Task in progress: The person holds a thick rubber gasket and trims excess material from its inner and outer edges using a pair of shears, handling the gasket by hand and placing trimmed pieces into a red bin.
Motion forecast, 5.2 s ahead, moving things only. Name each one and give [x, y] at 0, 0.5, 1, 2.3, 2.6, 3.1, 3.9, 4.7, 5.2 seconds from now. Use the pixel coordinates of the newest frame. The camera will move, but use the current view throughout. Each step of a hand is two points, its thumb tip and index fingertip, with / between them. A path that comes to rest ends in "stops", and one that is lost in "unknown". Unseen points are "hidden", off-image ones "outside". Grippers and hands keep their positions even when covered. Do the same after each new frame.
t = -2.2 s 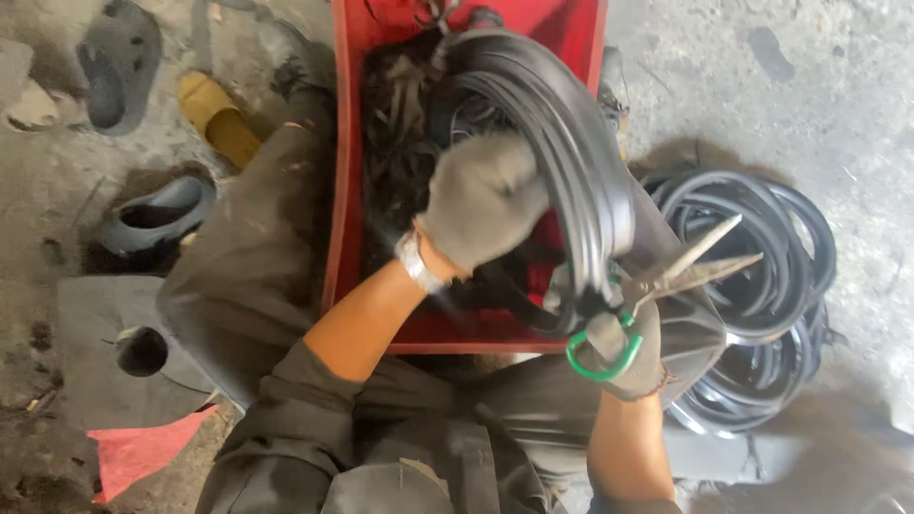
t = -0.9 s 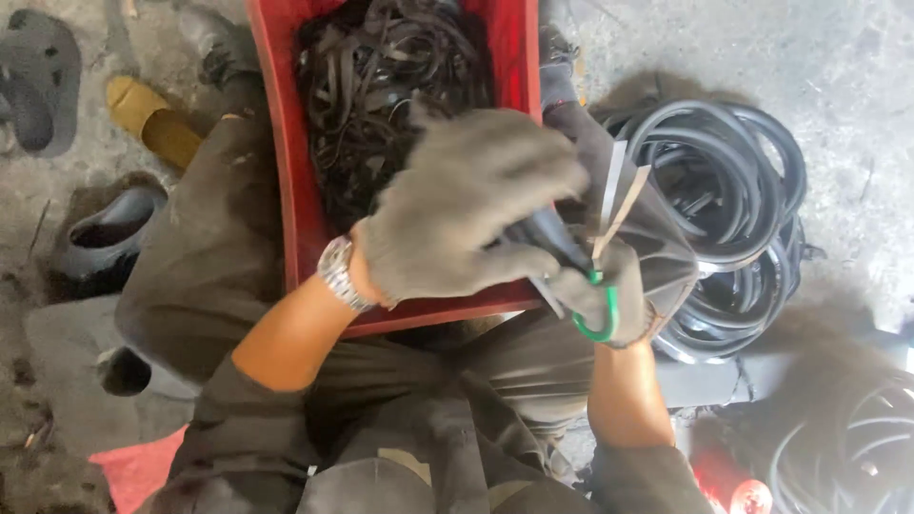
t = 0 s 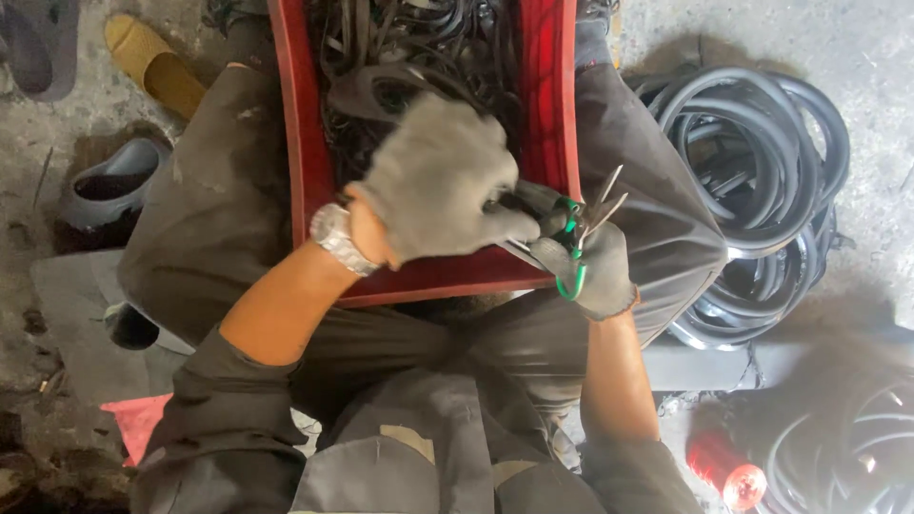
green-handled shears: [584, 228] [619, 237] hidden [646, 256] [555, 215] [646, 295] [729, 351] [579, 210] [749, 347]
thick black rubber gasket ring: [531, 203] [598, 219] [651, 269] [486, 197] [483, 233] [485, 221] [588, 238] [506, 249] [554, 218]
left hand: [525, 229]/[488, 195] [651, 165]/[637, 168] [584, 29]/[581, 24] [378, 97]/[392, 82] [502, 139]/[413, 164] [345, 21]/outside [555, 95]/[551, 82] [591, 171]/[507, 177] unknown
right hand: [533, 247]/[548, 233] [583, 226]/[609, 198] [544, 223]/[538, 201] [502, 216]/[478, 223] [514, 248]/[496, 250] [614, 287]/[590, 278] [684, 340]/[665, 298] [532, 231]/[514, 218] [683, 326]/[683, 308]

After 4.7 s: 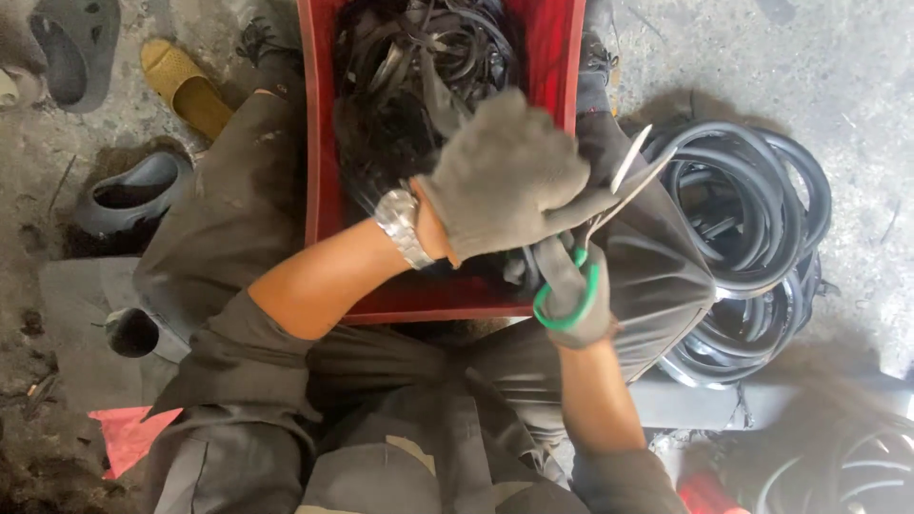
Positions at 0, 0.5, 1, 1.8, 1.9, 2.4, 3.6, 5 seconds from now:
green-handled shears: [590, 228] [742, 361] [782, 366] [758, 265] [718, 265] [696, 231] [541, 251] [546, 282]
thick black rubber gasket ring: [526, 260] [562, 237] [629, 240] [528, 222] [509, 214] [526, 163] [452, 158] [477, 196]
right hand: [547, 246]/[529, 234] [681, 341]/[681, 324] [714, 324]/[719, 298] [686, 251]/[703, 212] [663, 257]/[681, 212] [630, 218]/[634, 198] [540, 281]/[551, 258] [539, 318]/[561, 295]

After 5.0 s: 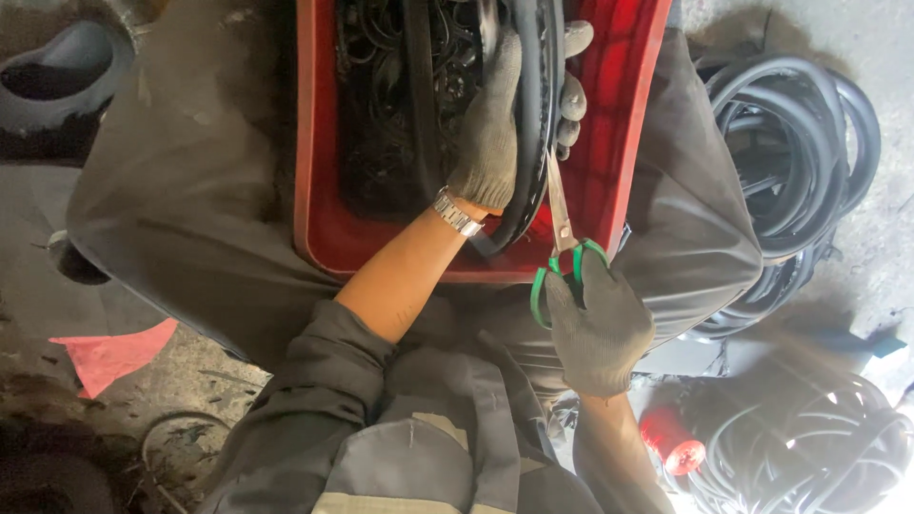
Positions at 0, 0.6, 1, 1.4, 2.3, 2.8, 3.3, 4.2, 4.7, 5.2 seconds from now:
green-handled shears: [563, 233] [555, 230] [543, 220] [561, 207] [549, 226] [552, 230] [545, 222] [560, 221] [563, 217] [550, 222]
thick black rubber gasket ring: [500, 114] [501, 121] [494, 124] [499, 126] [491, 128] [496, 129] stops
left hand: [504, 40]/[584, 40] [509, 53]/[579, 51] [503, 55]/[574, 53] [509, 62]/[587, 65] [495, 57]/[569, 58] [501, 57]/[572, 56] [500, 60]/[568, 57] [500, 59]/[570, 56] [498, 55]/[562, 59] [503, 62]/[570, 60]
right hand: [549, 273]/[579, 251] [540, 268]/[572, 248] [527, 257]/[559, 235] [548, 248]/[578, 227] [540, 263]/[569, 243] [540, 271]/[572, 245] [533, 258]/[562, 240] [552, 256]/[579, 237] [551, 258]/[577, 237] [539, 263]/[570, 240]

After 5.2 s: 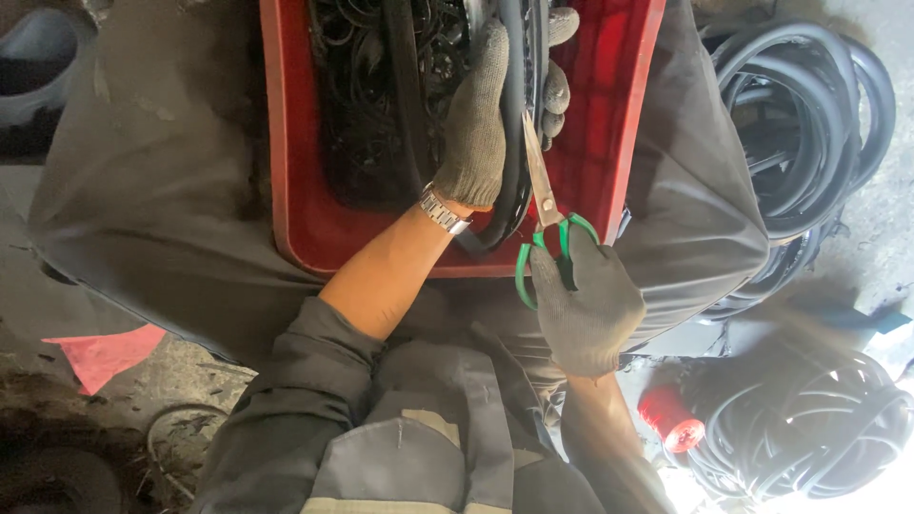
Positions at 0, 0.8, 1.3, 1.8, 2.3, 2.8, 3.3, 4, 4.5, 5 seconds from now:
green-handled shears: [547, 206] [540, 190] [545, 171] [559, 139] [559, 112] [564, 61] outside outside [585, 112] [611, 203]
thick black rubber gasket ring: [487, 111] [484, 109] [486, 111] [490, 112] [489, 111] [490, 110] [495, 103] [487, 94] [494, 88] [534, 83]
left hand: [491, 32]/[567, 26] [489, 33]/[559, 25] [496, 40]/[566, 31] [502, 46]/[569, 38] [497, 45]/[563, 33] [510, 50]/[556, 19] [516, 47]/[568, 65] [491, 40]/[574, 40] [430, 2]/[517, 3] outside
right hand: [535, 249]/[567, 224] [523, 228]/[559, 211] [526, 213]/[562, 197] [542, 192]/[585, 164] [548, 171]/[587, 145] [564, 134]/[589, 112] [588, 71]/[616, 60] [664, 67]/[675, 38] [536, 184]/[557, 151] [552, 245]/[551, 224]

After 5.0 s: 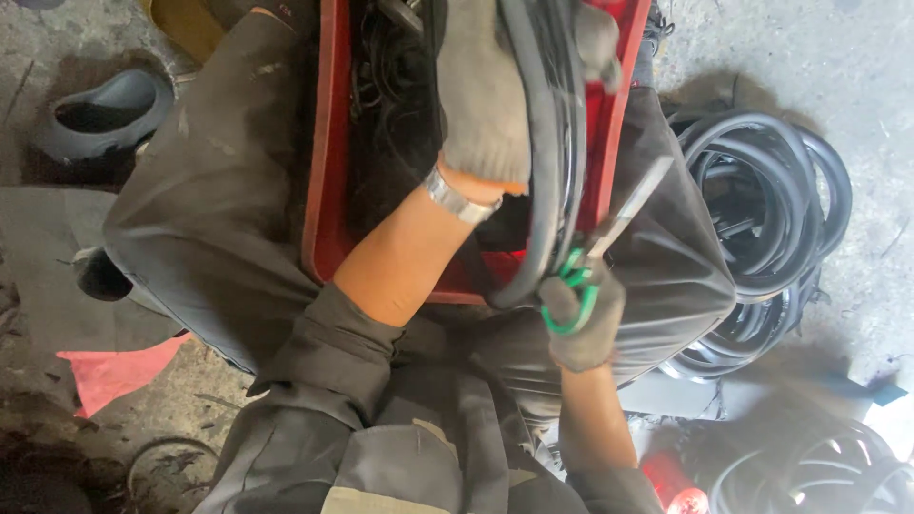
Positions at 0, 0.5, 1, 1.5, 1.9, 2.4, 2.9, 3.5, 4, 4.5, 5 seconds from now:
green-handled shears: [600, 243] [562, 261] [539, 271] [543, 262] [544, 254] [550, 240] [557, 216] [565, 184] [573, 145] [580, 105] [578, 70]
thick black rubber gasket ring: [536, 143] [512, 139] [508, 157] [508, 162] [509, 163] [511, 167] [511, 167] [507, 165] [510, 163] [515, 159] [518, 152]
left hand: outside/[554, 29] [497, 78]/[587, 91] [499, 89]/[563, 133] [502, 92]/[566, 128] [505, 103]/[569, 127] [511, 104]/[578, 117] [514, 116]/[580, 124] [523, 116]/[581, 127] [527, 123]/[572, 117] [537, 126]/[573, 175] [539, 128]/[591, 164]
right hand: [551, 275]/[551, 261] [557, 293]/[565, 276] [527, 303]/[552, 289] [529, 290]/[559, 274] [531, 284]/[557, 272] [535, 271]/[561, 266] [544, 254]/[574, 252] [554, 231]/[585, 222] [573, 196]/[594, 186] [582, 156]/[608, 154] [588, 110]/[617, 114]

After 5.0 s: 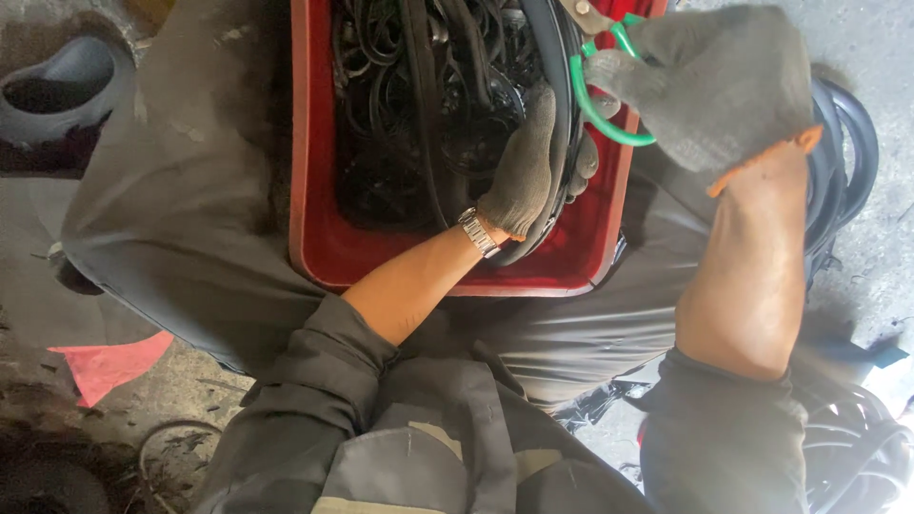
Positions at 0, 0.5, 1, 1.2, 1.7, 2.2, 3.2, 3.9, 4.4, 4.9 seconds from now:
green-handled shears: [588, 21] [587, 31] [614, 25] [705, 39] [602, 144] [561, 234] [537, 244] [538, 237] [537, 231] [537, 221]
thick black rubber gasket ring: [517, 119] [511, 113] [510, 112] [517, 109] [522, 134] [542, 93] [500, 126] stops
left hand: [540, 91]/[597, 130] [542, 88]/[609, 113] [535, 90]/[605, 116] [539, 99]/[605, 135] outside outside [491, 35]/[545, 107] [484, 52]/[534, 88] [494, 46]/[543, 101] [493, 48]/[546, 92]
right hand: [600, 68]/[631, 72] [600, 19]/[613, 17] [660, 26]/[666, 14] [676, 73]/[682, 59] [570, 213]/[585, 175] [530, 237]/[536, 210] [529, 274]/[554, 256] [525, 265]/[556, 249] [524, 259]/[555, 238] [525, 249]/[557, 229]

